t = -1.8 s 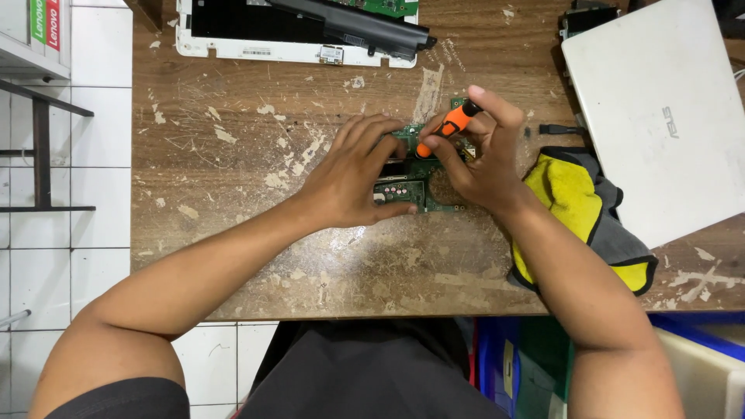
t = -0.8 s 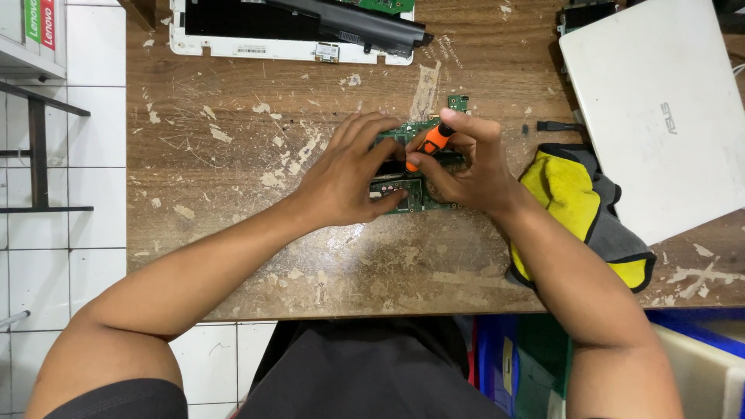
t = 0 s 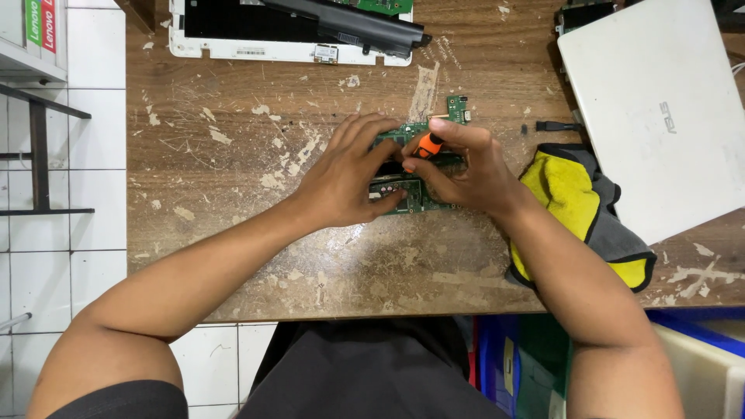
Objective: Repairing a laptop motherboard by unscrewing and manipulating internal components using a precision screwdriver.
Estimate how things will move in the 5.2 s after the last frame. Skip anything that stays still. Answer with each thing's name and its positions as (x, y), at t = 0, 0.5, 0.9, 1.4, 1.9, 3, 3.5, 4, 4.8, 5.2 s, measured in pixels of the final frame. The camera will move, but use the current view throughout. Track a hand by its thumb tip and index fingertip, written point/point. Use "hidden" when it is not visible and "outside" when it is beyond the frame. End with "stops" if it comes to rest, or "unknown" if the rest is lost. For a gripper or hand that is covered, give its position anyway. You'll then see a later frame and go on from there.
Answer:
green laptop motherboard: (405, 171) (405, 171) (405, 171) (404, 168) (402, 146) (400, 145) (400, 150) (400, 149) (404, 136) (404, 136)
orange and black screwdriver: (427, 147) (428, 148) (426, 150) (422, 154) (421, 146) (415, 151) (423, 139) (421, 138) (407, 159) (411, 152)
left hand: (403, 194)/(399, 161) (403, 194)/(399, 159) (403, 194)/(399, 160) (403, 194)/(399, 162) (400, 179)/(397, 149) (397, 181)/(396, 152) stops
right hand: (405, 163)/(431, 118) (404, 165)/(432, 124) (404, 167)/(430, 125) (405, 170)/(423, 135) (408, 162)/(425, 130) (411, 166)/(421, 136) (414, 156)/(431, 111) (409, 157)/(426, 111) (399, 172)/(411, 153) (397, 169)/(416, 138)

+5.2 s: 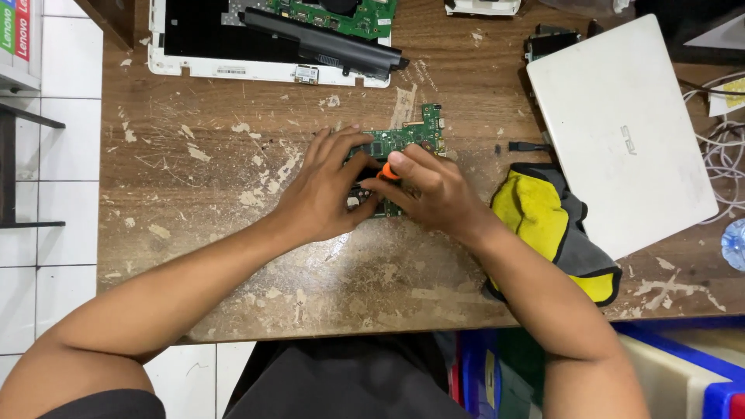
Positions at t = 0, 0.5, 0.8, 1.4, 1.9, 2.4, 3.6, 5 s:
orange and black screwdriver: (388, 172) (393, 169) (393, 167) (387, 175) (399, 158) (396, 159) (396, 166) (392, 166)
right hand: (375, 188)/(392, 160) (390, 186)/(402, 157) (380, 182)/(387, 148) (376, 187)/(382, 159) (395, 174)/(407, 131) (390, 174)/(400, 134) (386, 178)/(399, 146) (381, 183)/(387, 147)

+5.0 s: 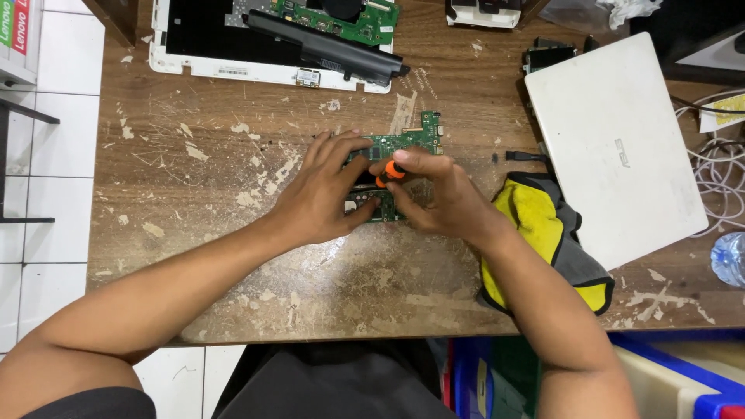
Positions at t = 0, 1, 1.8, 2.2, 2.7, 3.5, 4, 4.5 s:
right hand: (380, 188)/(387, 153) (386, 183)/(404, 150) (386, 182)/(403, 145) (379, 184)/(400, 143) (382, 184)/(405, 146) (381, 190)/(393, 155) stops

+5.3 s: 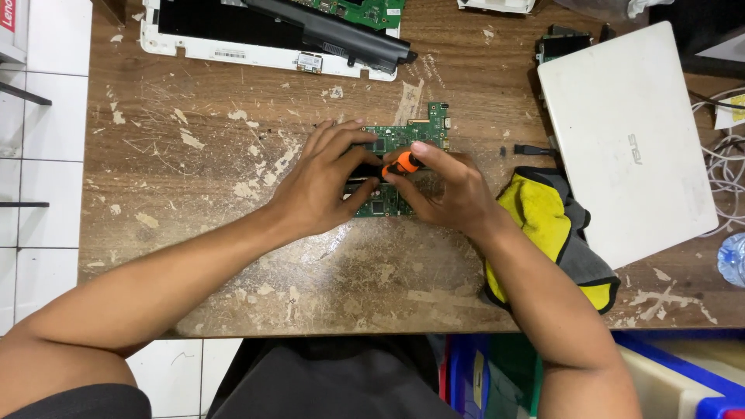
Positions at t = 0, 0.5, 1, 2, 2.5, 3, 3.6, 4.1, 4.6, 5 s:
green laptop motherboard: (383, 165) (383, 169) (383, 169) (382, 169) (382, 168) (383, 170) (373, 171) (362, 176) (358, 143) (355, 138)
orange and black screwdriver: (404, 163) (401, 156) (400, 156) (440, 121) (436, 124) (437, 123) (442, 127) (447, 140) stops
yellow toothbrush: hidden hidden hidden hidden hidden hidden hidden (418, 172) (420, 132) (419, 124)
left hand: (375, 184)/(377, 167) (373, 188)/(373, 169) (374, 187)/(372, 170) (373, 186)/(366, 170) (374, 186)/(368, 181) (377, 192)/(380, 154) (379, 212)/(369, 126) (370, 206)/(345, 136) (365, 177)/(340, 120) (356, 173)/(335, 113)
right hand: (380, 178)/(405, 143) (382, 168)/(413, 131) (379, 169)/(407, 129) (425, 128)/(472, 89) (419, 133)/(468, 89) (417, 133)/(468, 87) (420, 136)/(470, 87) (430, 141)/(482, 95) (437, 133)/(484, 92) (435, 133)/(475, 94)

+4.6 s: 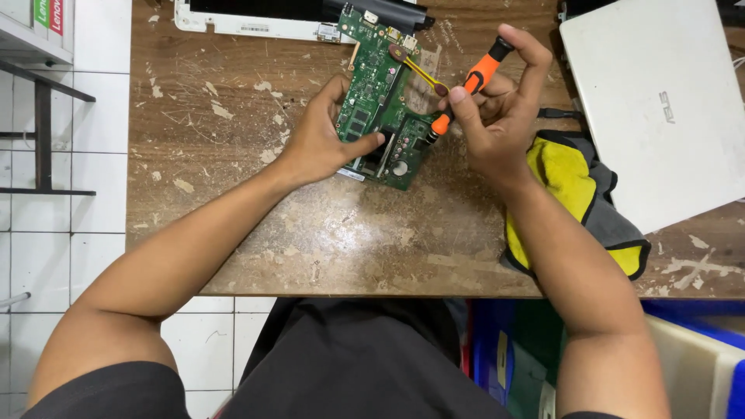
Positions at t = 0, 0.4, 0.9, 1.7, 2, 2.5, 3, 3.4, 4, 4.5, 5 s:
green laptop motherboard: (378, 107) (376, 103) (373, 101) (373, 96) (371, 95) (373, 96) (365, 93) stops
orange and black screwdriver: (469, 88) (468, 90) (447, 115) (447, 156) (441, 159) stops
yellow toothbrush: (438, 86) (437, 79) (430, 72) (425, 63) (426, 66) (426, 67) (432, 109) (430, 108) (427, 123) (427, 124) (430, 115)
left hand: (385, 140)/(361, 86) (376, 137)/(356, 80) (377, 132)/(362, 90) (375, 126)/(350, 81) (375, 126)/(342, 74) (374, 128)/(331, 72) (372, 121)/(318, 71) (364, 96)/(314, 73) (365, 98)/(311, 75) (359, 96)/(307, 76) (366, 100)/(314, 75)
right hand: (455, 87)/(501, 39) (453, 88)/(493, 43) (424, 107)/(438, 84) (435, 93)/(455, 98) (438, 87)/(445, 69) (451, 80)/(443, 65) (431, 94)/(448, 112) (413, 107)/(436, 111) (407, 123)/(438, 135) (407, 121)/(435, 135) (407, 117)/(437, 124)

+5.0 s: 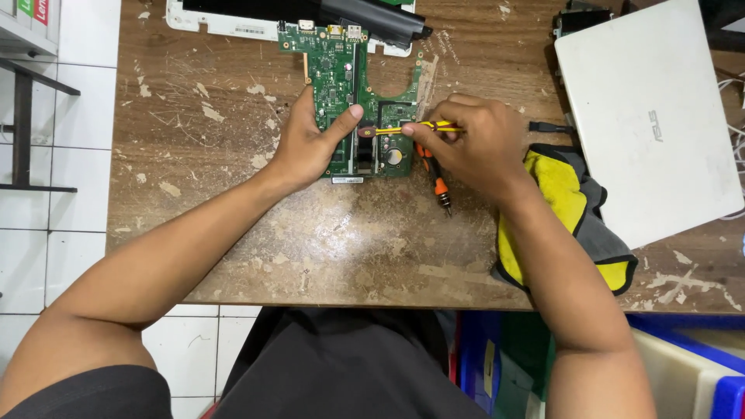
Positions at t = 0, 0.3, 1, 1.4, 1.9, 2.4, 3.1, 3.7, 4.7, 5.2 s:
yellow toothbrush: (424, 127) (420, 127) (424, 128) (424, 124) (417, 137) (420, 137) (419, 139) (420, 147) (420, 133) (419, 135)
left hand: (359, 109)/(307, 81) (360, 110)/(312, 80) (357, 112)/(316, 82) (357, 111)/(319, 81) (354, 111)/(321, 82) (356, 113)/(328, 86) (356, 112)/(333, 88) (354, 112)/(336, 91) (353, 114)/(341, 97) (351, 114)/(341, 98)
right hand: (401, 128)/(430, 135) (404, 126)/(431, 136) (404, 126)/(432, 133) (401, 122)/(431, 127) (399, 137)/(428, 136) (402, 140)/(431, 143) (398, 141)/(428, 142) (399, 149)/(429, 149) (400, 136)/(423, 139) (401, 138)/(425, 142)

